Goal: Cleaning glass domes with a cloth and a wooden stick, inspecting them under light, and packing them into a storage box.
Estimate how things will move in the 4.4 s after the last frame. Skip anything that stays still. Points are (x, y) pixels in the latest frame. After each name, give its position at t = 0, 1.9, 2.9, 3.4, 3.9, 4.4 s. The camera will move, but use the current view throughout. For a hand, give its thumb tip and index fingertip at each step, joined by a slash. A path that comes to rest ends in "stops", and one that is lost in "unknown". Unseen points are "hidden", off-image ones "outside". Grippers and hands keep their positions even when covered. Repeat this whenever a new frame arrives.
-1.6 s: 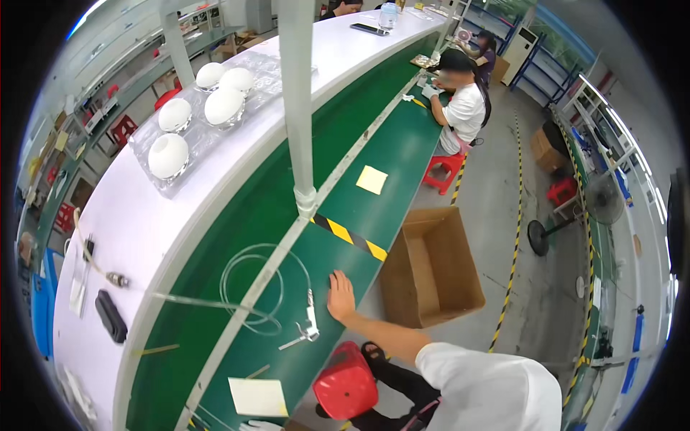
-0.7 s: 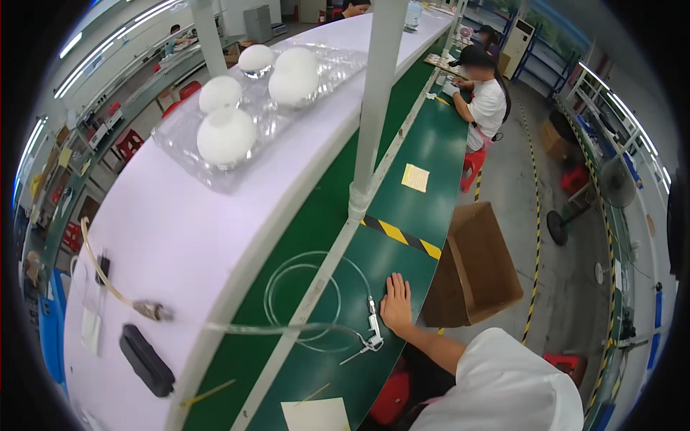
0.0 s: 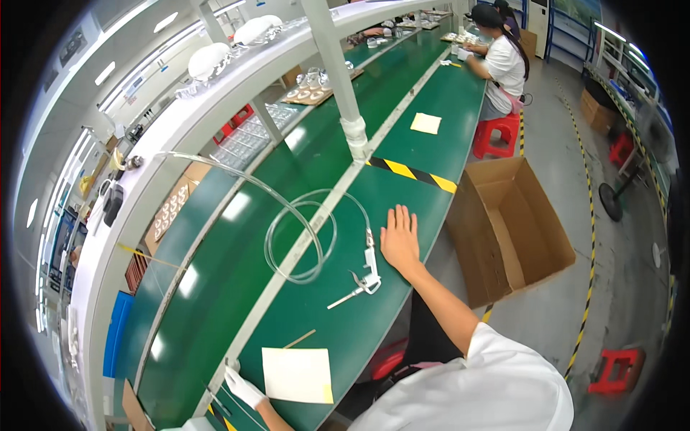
left hand: (228, 371)/(233, 366) (219, 321)/(228, 340) (215, 322)/(227, 339) (219, 322)/(226, 339) (221, 320)/(231, 335) (224, 333)/(230, 341)
right hand: (384, 231)/(393, 212) (387, 246)/(391, 228) unknown

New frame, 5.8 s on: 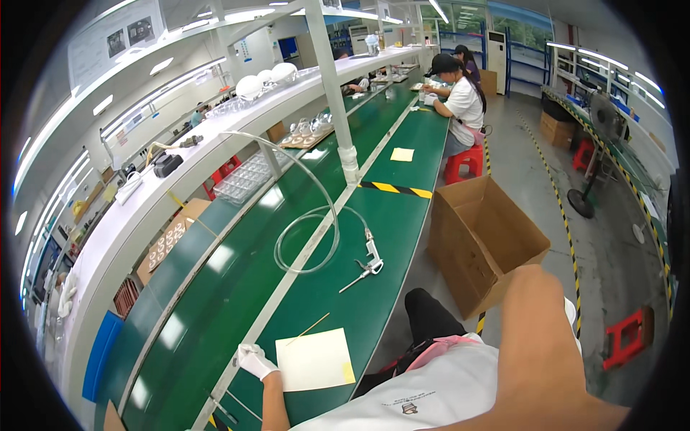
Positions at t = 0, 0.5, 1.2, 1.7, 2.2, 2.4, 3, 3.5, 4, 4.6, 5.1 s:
thin wooden stick: (308, 329) (308, 329) (308, 329) (308, 329) (308, 329) (308, 329) (308, 329) (339, 313) (368, 318) (392, 317) (408, 345)
left hand: (252, 341)/(254, 347) (261, 338)/(264, 344) (262, 335)/(269, 341) (262, 334)/(270, 341) (276, 340)/(278, 345) (273, 339)/(276, 345) (272, 338)/(276, 344) (279, 342)/(284, 342) (272, 339)/(274, 336) (283, 340)/(290, 337) (286, 338)/(291, 337)
right hand: (594, 396)/(520, 422) outside outside outside (352, 320)/(335, 296) (356, 330)/(338, 301) (355, 321)/(339, 310) (364, 306)/(364, 302) (411, 324)/(407, 319) (421, 334)/(414, 331) (437, 351)/(439, 354)

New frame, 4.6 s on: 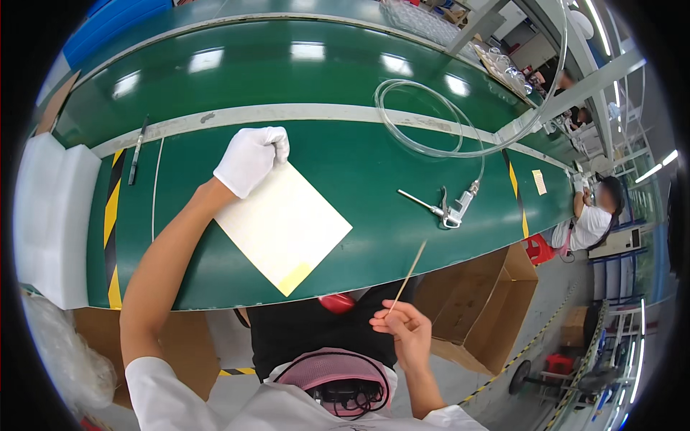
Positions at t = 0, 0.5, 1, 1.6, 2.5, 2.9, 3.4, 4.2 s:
thin wooden stick: (406, 278) (369, 307) (397, 297) (337, 281) (345, 281) (333, 286) (375, 284) (391, 224)
left hand: (265, 152)/(276, 157) (272, 153)/(278, 159) (273, 152)/(277, 158) (272, 150)/(277, 160) (274, 150)/(281, 162) (273, 148)/(279, 161) (276, 145)/(285, 155) (341, 228)/(340, 225)
right hand: (392, 314)/(389, 301) (373, 334)/(370, 337) (400, 348)/(399, 340) (420, 286)/(411, 281) (358, 289)/(355, 284) (357, 301)/(355, 287) (377, 286)/(363, 284) (386, 222)/(368, 221)

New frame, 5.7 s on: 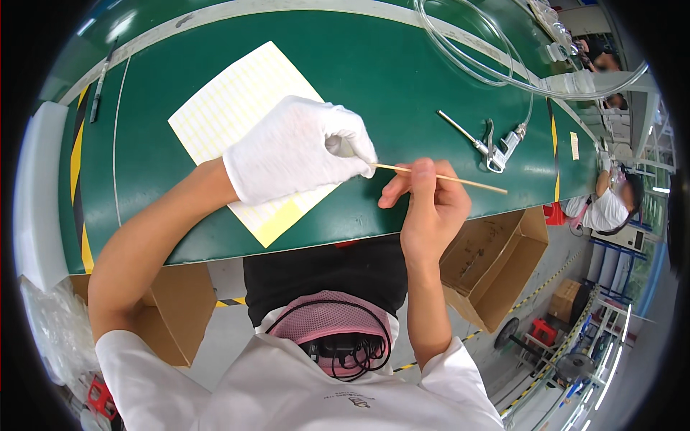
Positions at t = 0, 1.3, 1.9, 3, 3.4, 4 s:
thin wooden stick: (440, 177) (424, 141) (390, 128) hidden hidden hidden
metal air blow gun with clear hose: (500, 152) (487, 188) (466, 273) (406, 285) (391, 283) (509, 326)
left hand: (354, 167)/(356, 163) (354, 93)/(332, 94) (340, 66)/(316, 77) (362, 182)/(346, 173) (337, 248)/(366, 214) (328, 184)/(335, 178)
right hand: (423, 158)/(398, 170) (512, 191)/(499, 146) (463, 258)/(470, 238) (420, 270)/(425, 251) (399, 259)/(409, 249) (507, 307)/(514, 305)

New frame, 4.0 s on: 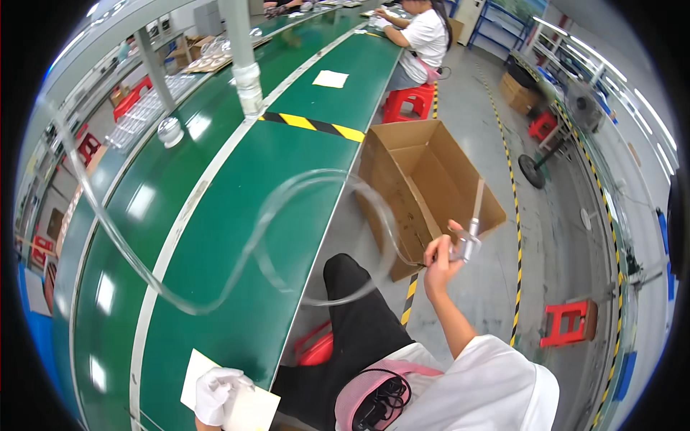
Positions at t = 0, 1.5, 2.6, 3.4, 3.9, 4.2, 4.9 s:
thin wooden stick: hidden hidden hidden hidden (460, 177) (464, 193) (328, 226)
metal air blow gun with clear hose: (466, 246) (465, 314) (262, 229) stops
glass dome with white base: (170, 131) (170, 131) (84, 327) outside (222, 343) (210, 341) (180, 336)
white plastic ring: hidden (145, 93) (135, 200) (159, 411) hidden hidden hidden
left hand: (231, 386)/(239, 373) (218, 366)/(232, 362) (99, 327)/(93, 322) (219, 417)/(185, 423) (191, 366)/(173, 365) (191, 368)/(177, 376) (194, 376)/(166, 373)
right hand: (446, 239)/(450, 228) (454, 291)/(436, 270) (133, 231)/(134, 213) (224, 380)/(199, 370) (431, 206)/(431, 205) (461, 196)/(457, 201) (357, 254)/(343, 253)

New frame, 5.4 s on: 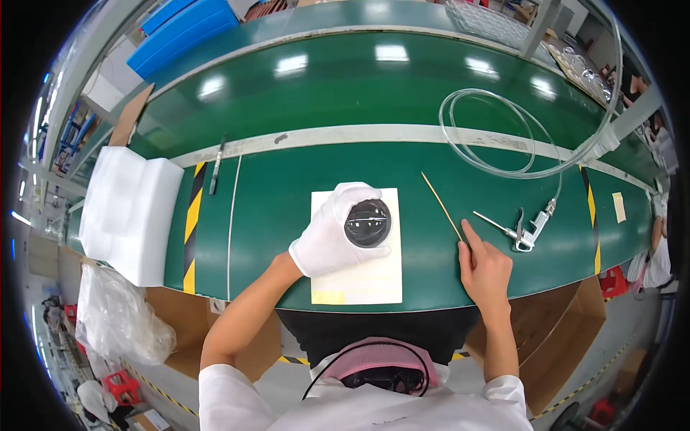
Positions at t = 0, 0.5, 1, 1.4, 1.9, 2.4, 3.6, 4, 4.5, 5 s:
glass dome with white base: (367, 223) (365, 213) (371, 210) (368, 200) (362, 210) (360, 212) (321, 184) (325, 190) (353, 217) (369, 217)
left hand: (381, 250)/(377, 196) (382, 249)/(378, 196) (376, 253)/(373, 194) (375, 266)/(378, 201) (387, 252)/(379, 203) (387, 254)/(378, 202) (345, 195)/(348, 176) (361, 211)/(348, 177) (384, 249)/(372, 202) (387, 259)/(384, 204)
right hand: (466, 244)/(465, 222) (472, 244)/(469, 222) (471, 242)/(469, 225) (472, 243)/(469, 226) (474, 242)/(474, 225) (475, 241)/(474, 225) (476, 241)/(480, 243) stops

